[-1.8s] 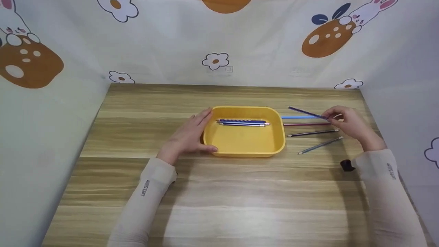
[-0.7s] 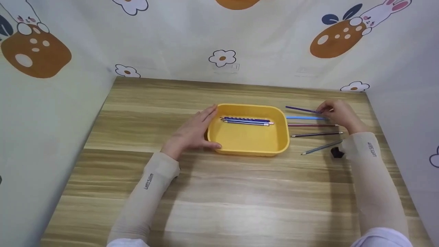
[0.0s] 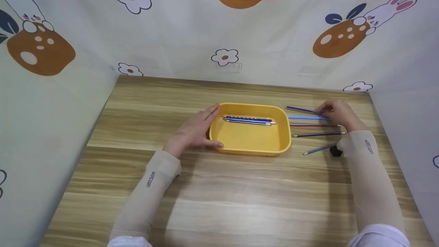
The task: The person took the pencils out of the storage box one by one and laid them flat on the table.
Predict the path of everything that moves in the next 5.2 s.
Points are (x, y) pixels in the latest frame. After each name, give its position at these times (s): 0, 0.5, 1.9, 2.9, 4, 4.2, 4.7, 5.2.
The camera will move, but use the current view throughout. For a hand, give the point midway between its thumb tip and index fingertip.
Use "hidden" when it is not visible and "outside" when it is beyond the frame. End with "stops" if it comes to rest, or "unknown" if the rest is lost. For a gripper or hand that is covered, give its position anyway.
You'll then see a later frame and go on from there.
right hand: (319, 114) (316, 115) (317, 114) (314, 106) (287, 110) (281, 112) (268, 115) (260, 120)

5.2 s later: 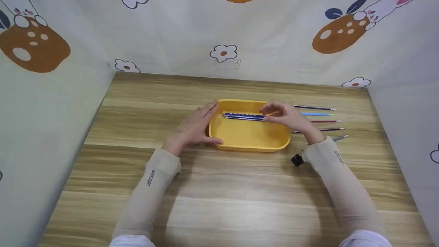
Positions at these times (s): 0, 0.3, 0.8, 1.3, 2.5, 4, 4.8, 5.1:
dark blue sharpened pencil: (247, 119) (247, 119) (247, 119) (247, 119) (245, 123) (254, 121) (264, 113) (275, 112)
right hand: (259, 117) (257, 118) (253, 120) (252, 123) (252, 124) (263, 124) (274, 119) (284, 118)

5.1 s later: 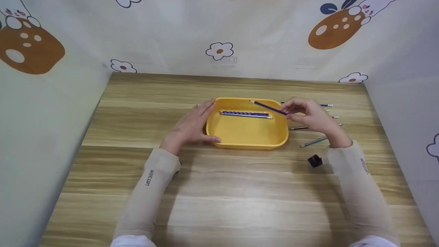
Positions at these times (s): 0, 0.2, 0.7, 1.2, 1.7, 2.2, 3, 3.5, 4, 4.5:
dark blue sharpened pencil: (272, 109) (278, 107) (289, 103) (297, 97) stops
right hand: (281, 115) (288, 114) (297, 110) (304, 105) (308, 103) (309, 102) (309, 101) (305, 100) stops

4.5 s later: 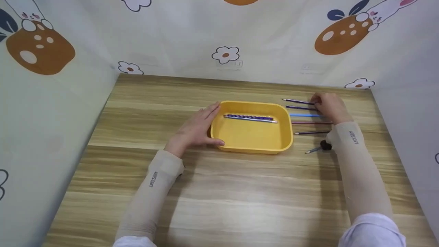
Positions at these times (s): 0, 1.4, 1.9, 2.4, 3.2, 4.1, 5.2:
right hand: (312, 104) (306, 104) (303, 106) (298, 111) (293, 117) (288, 121) (273, 120)

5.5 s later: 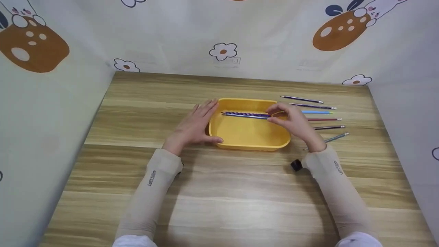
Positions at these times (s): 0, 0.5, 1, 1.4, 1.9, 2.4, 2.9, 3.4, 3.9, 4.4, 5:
right hand: (265, 117) (257, 119) (253, 120) (250, 122) (249, 122) (250, 123) (252, 122) (253, 122) (251, 122) (251, 120) (262, 117)

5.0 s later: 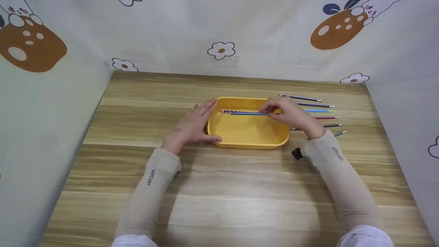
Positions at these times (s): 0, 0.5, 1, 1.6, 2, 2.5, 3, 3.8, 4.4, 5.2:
light blue pencil: (254, 114) (274, 116) (293, 124) (313, 142) (323, 149) (324, 150) (323, 143) (325, 143) stops
right hand: (261, 116) (282, 119) (302, 127) (319, 145) (331, 152) (331, 152) (329, 144) (330, 144) (332, 144) (330, 140)

